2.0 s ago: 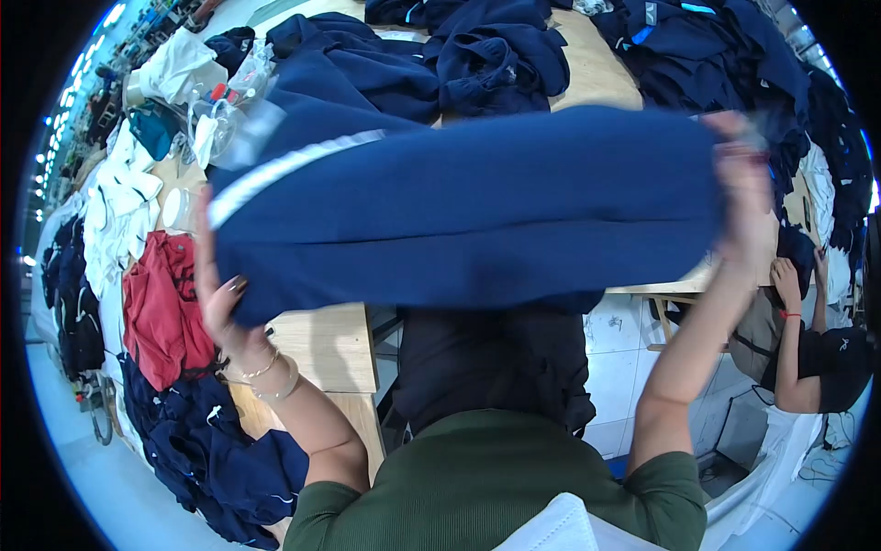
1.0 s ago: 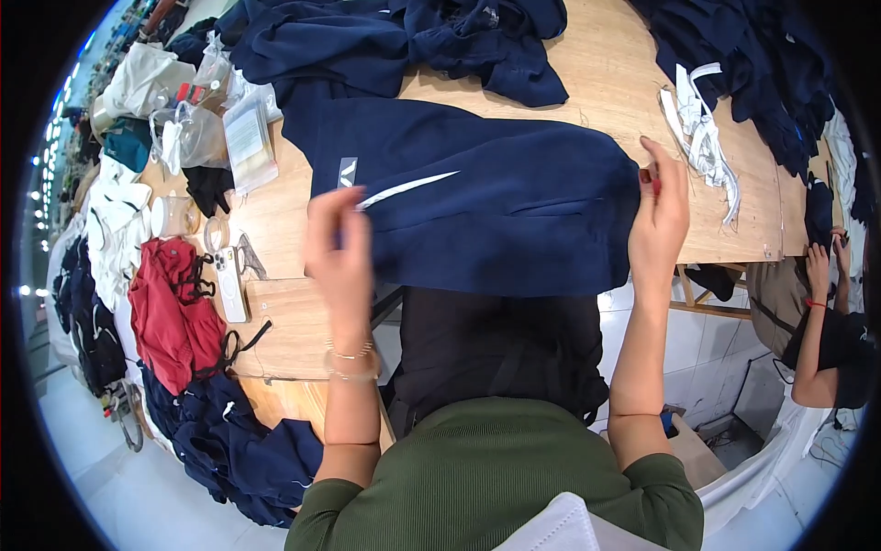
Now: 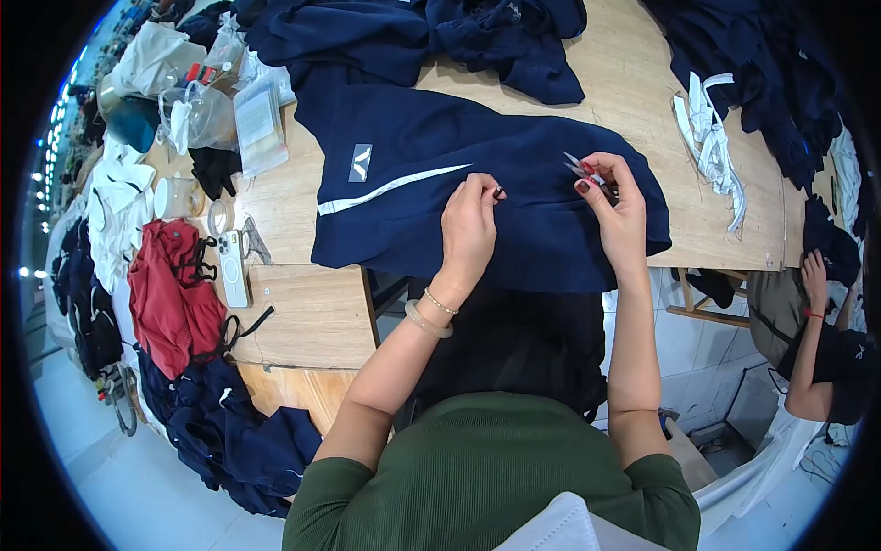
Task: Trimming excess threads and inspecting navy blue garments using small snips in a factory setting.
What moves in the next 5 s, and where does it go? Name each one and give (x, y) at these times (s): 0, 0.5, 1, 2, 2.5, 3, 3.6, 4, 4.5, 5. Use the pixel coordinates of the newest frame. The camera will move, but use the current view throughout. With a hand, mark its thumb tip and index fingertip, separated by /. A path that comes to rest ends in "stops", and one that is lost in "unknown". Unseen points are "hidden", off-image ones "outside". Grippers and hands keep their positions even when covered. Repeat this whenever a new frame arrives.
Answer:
navy shorts with white stripe: (496, 186) (495, 188) (488, 184) (489, 185) (488, 185) (487, 183) (482, 183) (468, 184) (503, 178) (500, 175)
red-handled thread snips: (586, 174) (575, 178) (535, 187) (528, 157) (541, 159) (525, 157) (505, 155) (510, 144) (625, 146) (659, 145)
left hand: (493, 193)/(494, 191) (503, 194)/(502, 195) (500, 181)/(499, 184) (466, 144)/(464, 144) (466, 152)/(461, 155) (461, 165)/(466, 155) (461, 149)/(463, 148) (400, 133)/(410, 131) (337, 210)/(350, 211) (351, 177)/(362, 173)
right hand: (578, 183)/(585, 167) (573, 183)/(581, 169) (540, 195)/(547, 184) (529, 167)/(534, 153) (539, 169)/(545, 154) unknown

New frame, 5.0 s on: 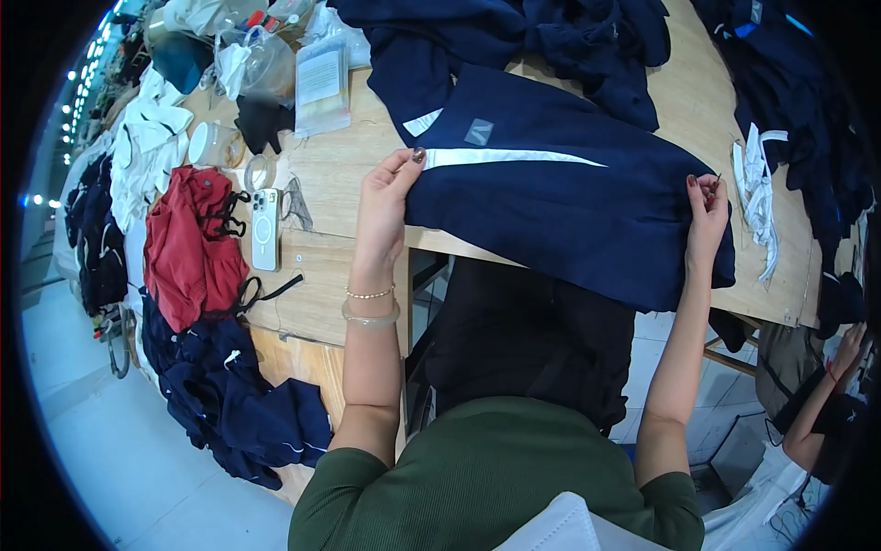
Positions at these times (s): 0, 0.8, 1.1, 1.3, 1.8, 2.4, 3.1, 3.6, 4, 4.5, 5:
navy shorts with white stripe: (571, 186) (631, 214) (631, 216) (632, 216) (653, 225) (653, 226) (654, 229) (651, 228) (648, 222) (651, 217) (657, 223)
red-handled thread snips: (716, 187) (745, 188) (759, 206) (756, 206) (722, 192) (669, 183) (662, 215) (671, 222) (662, 257) (670, 255) (717, 208)
left hand: (421, 156)/(432, 155) (507, 219)/(495, 209) (477, 198)/(460, 184) (474, 198)/(461, 184) (637, 199)/(641, 185) (616, 187)/(615, 184) (619, 193)/(616, 193) (618, 186)/(616, 187) (615, 184)/(612, 188) (618, 180)/(617, 186) (610, 176)/(613, 178)
right hand: (693, 177)/(694, 180) (706, 160)/(700, 162) (729, 181)/(724, 188) (723, 184)/(719, 189) (676, 185)/(669, 186) (664, 192)/(676, 173) (651, 232)/(666, 201) (663, 234)/(678, 215) (660, 272)/(667, 244) (648, 223)/(655, 209) (710, 214)/(711, 214)

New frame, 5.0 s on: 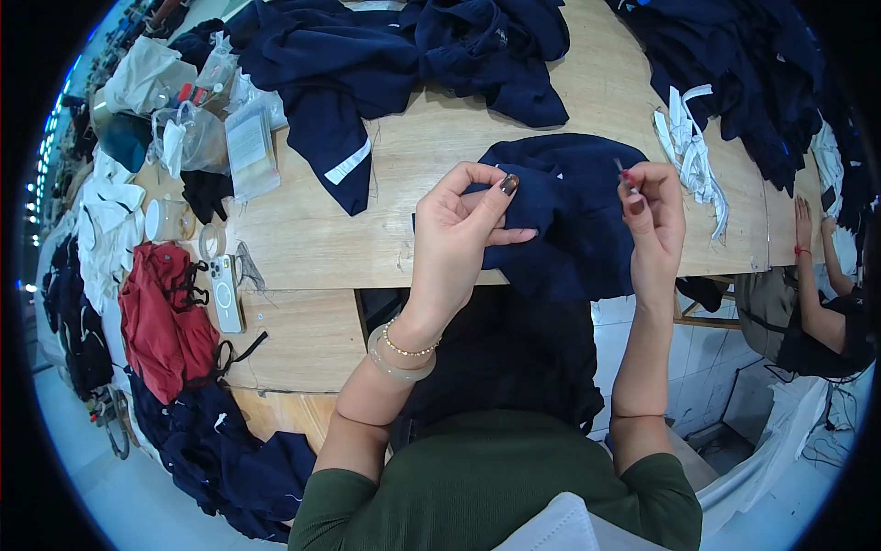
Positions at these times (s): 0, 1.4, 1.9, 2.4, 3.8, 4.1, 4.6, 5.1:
red-handled thread snips: (628, 182) (580, 212) (554, 223) (574, 219) (577, 212) (567, 214) (571, 214) (625, 188)
left hand: (506, 182)/(512, 182) (500, 178)/(502, 182) (512, 179)/(511, 185) (498, 173)/(498, 176) (502, 168)/(504, 177) (502, 170)/(506, 175) (504, 168)/(506, 178) (501, 169)/(529, 167)
right hand: (620, 190)/(624, 189) (565, 228)/(586, 206) (551, 239)/(576, 217) (562, 232)/(593, 216) (572, 220)/(591, 204) (561, 227)/(581, 204) (562, 227)/(583, 204) (574, 184)/(598, 196)

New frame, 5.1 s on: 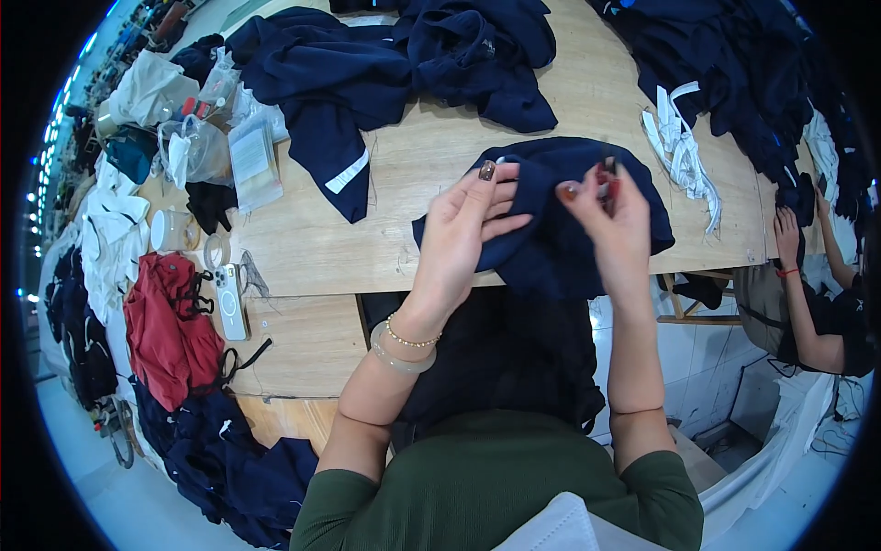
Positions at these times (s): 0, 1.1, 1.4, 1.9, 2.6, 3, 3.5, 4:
red-handled thread snips: (608, 183) (612, 224) (611, 221) (614, 211) (589, 232) (582, 233) (580, 226) (572, 225)
left hand: (489, 172)/(516, 170) (542, 251)/(558, 259) (517, 231)/(532, 235) (510, 225)/(529, 225) (509, 222)/(528, 221) (505, 220)/(524, 222) (509, 222)/(529, 222) (518, 229)/(535, 225)
right hand: (558, 182)/(583, 193) (583, 238)/(586, 234) (588, 230)/(575, 234) (576, 220)/(571, 217) (582, 242)/(607, 238) (576, 242)/(601, 240) (574, 236)/(599, 233) (569, 238)/(595, 230)

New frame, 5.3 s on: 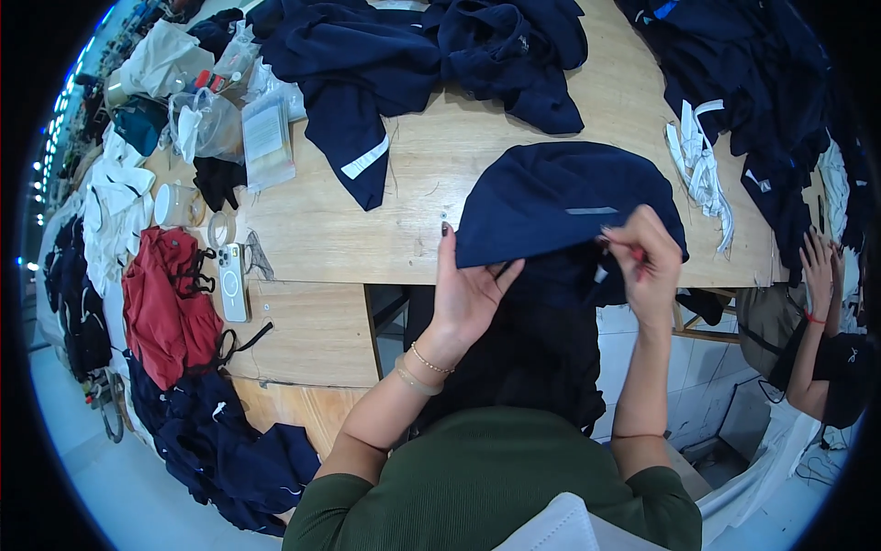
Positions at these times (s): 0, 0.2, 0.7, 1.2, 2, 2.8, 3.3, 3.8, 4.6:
navy shorts with white stripe: (567, 218) (570, 217) (569, 217) (575, 215) (579, 213) (582, 212) (589, 221) (583, 220) (579, 221)
red-handled thread snips: (626, 248) (668, 271) (603, 242) (570, 258) (564, 250) (593, 246) (630, 182) (613, 183) (590, 212)
left hand: (456, 227)/(502, 226) (455, 227)/(492, 222) (472, 243)/(498, 247) (484, 242)/(511, 243) (489, 235)/(516, 233) (513, 241)/(530, 247) (528, 226)/(538, 221) (514, 204)/(538, 211) (515, 207)/(542, 206)
right hand: (604, 243)/(613, 234) (636, 255)/(645, 255) (596, 254)/(616, 243) (558, 277)/(594, 260) (550, 268)/(588, 252) (568, 244)/(570, 227) (606, 193)/(587, 188) (596, 194)/(598, 184) (580, 228)/(595, 197)

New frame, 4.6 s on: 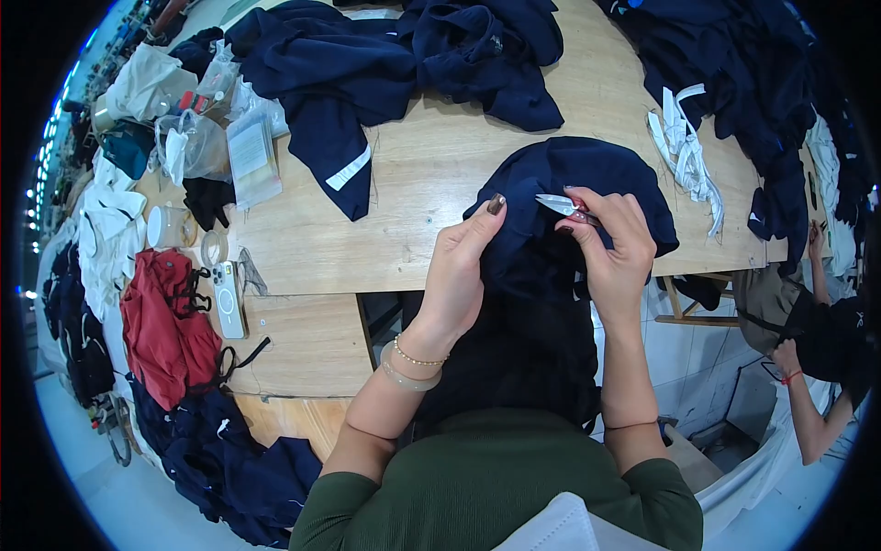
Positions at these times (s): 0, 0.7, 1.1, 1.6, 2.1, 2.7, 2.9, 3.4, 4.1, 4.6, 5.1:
navy shorts with white stripe: (562, 218) (563, 216) (563, 217) (575, 215) (520, 217) (552, 199) (581, 169) (507, 173) (509, 179) (497, 187) (511, 189)
red-handled thread snips: (570, 208) (568, 215) (569, 210) (678, 231) (669, 247) (815, 260) (855, 292) (725, 140) (646, 257) (668, 198) (666, 213)
left hand: (494, 208)/(521, 206) (488, 205)/(515, 228) (494, 204)/(512, 239) (484, 223)/(508, 227) (338, 203)/(343, 205) (185, 193)/(193, 170) (85, 252)/(84, 224) (290, 94)/(290, 66) (343, 282)/(341, 276) (300, 198)/(298, 203) (360, 191)/(358, 186)
right hand: (561, 224)/(573, 192) (567, 233)/(568, 194) (568, 228)/(564, 200) (660, 213)/(648, 220) (659, 237)/(657, 235) (817, 237)/(828, 209) unknown

